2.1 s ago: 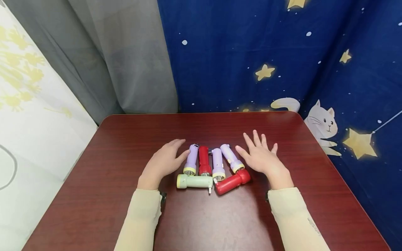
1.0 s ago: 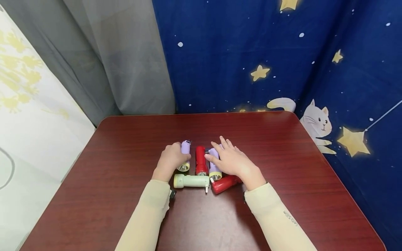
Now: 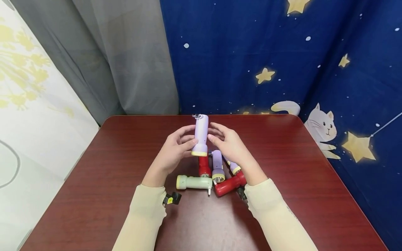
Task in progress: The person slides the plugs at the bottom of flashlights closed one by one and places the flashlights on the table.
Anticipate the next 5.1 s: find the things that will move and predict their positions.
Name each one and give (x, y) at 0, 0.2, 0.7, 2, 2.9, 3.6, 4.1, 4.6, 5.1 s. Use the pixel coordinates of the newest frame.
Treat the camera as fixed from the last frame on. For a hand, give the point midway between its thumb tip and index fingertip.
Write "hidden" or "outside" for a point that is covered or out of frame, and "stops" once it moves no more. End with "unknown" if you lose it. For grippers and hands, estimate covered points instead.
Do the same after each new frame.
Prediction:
purple flashlight: (201, 136) (203, 138) (204, 142) (207, 147) (209, 149) (209, 149) (210, 148) stops
left hand: (193, 133) (197, 135) (204, 137) (207, 142) (210, 146) (210, 146) (209, 143) (205, 143) (208, 147)
right hand: (205, 130) (205, 129) (204, 132) (204, 141) (207, 147) (210, 149) (209, 147) (209, 136) (209, 136)

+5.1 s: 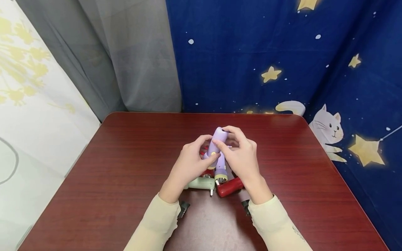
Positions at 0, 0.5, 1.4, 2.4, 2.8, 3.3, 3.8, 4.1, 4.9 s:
purple flashlight: (216, 146) (209, 142) (173, 129) stops
purple flashlight: hidden hidden (233, 160) (233, 160) (233, 160) (232, 157) (232, 144) (228, 137) (215, 146)
left hand: (213, 147) (205, 140) (168, 129) (168, 128) (169, 129) (170, 127) (197, 127) (208, 133) (212, 142)
right hand: (214, 136) (217, 132) (225, 147) (229, 152) (230, 159) (231, 157) (232, 143) (230, 136) (216, 143)

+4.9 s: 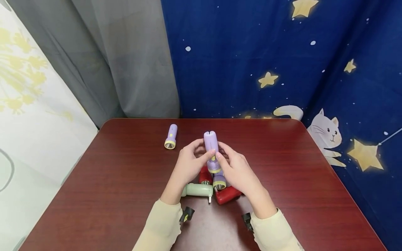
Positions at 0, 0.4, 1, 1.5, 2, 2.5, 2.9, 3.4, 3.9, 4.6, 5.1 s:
left hand: (209, 147) (209, 153) (210, 150) (211, 151) (212, 153) (210, 153) stops
right hand: (213, 148) (212, 146) (211, 145) (213, 146) (213, 148) (211, 149) (212, 151) (213, 151) (214, 152) (214, 154) (213, 158)

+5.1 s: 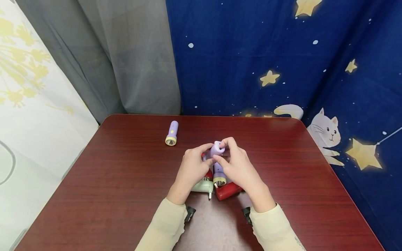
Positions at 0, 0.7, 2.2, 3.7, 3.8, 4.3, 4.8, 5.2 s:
purple flashlight: (215, 153) (216, 152) (195, 126) (193, 130) stops
red flashlight: (231, 189) (231, 189) (231, 189) (232, 187) (232, 187) (231, 188) (232, 174) (231, 149)
left hand: (211, 152) (213, 152) (192, 127) (189, 129) (189, 128) (192, 121) (198, 112) (205, 127)
right hand: (214, 154) (215, 151) (222, 145) (226, 188) (227, 190) (228, 194) (227, 177) (226, 153)

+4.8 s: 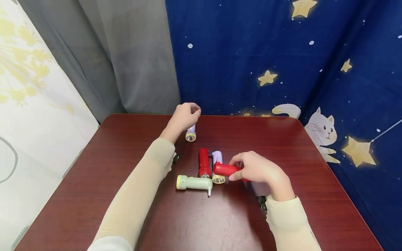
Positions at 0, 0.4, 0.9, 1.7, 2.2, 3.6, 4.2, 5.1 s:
red flashlight: (232, 172) (231, 148) (226, 142) (216, 141) (216, 143) (215, 148) stops
left hand: (197, 111) (205, 126) (210, 134) (212, 137) (213, 139) (213, 142) stops
right hand: (226, 175) (225, 151) (220, 142) (214, 136) (213, 137) (212, 142) (213, 143) (214, 145)

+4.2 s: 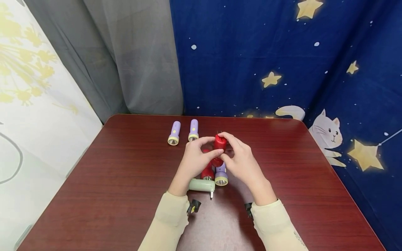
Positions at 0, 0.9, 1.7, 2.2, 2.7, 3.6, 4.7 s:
red flashlight: (219, 150) (219, 151) (219, 151) (219, 151) (219, 151) (221, 147) (215, 121)
left hand: (216, 145) (217, 146) (216, 146) (217, 146) (216, 145) (212, 144) (211, 122)
right hand: (216, 144) (217, 146) (216, 148) (217, 148) (217, 146) (219, 145) (216, 159)

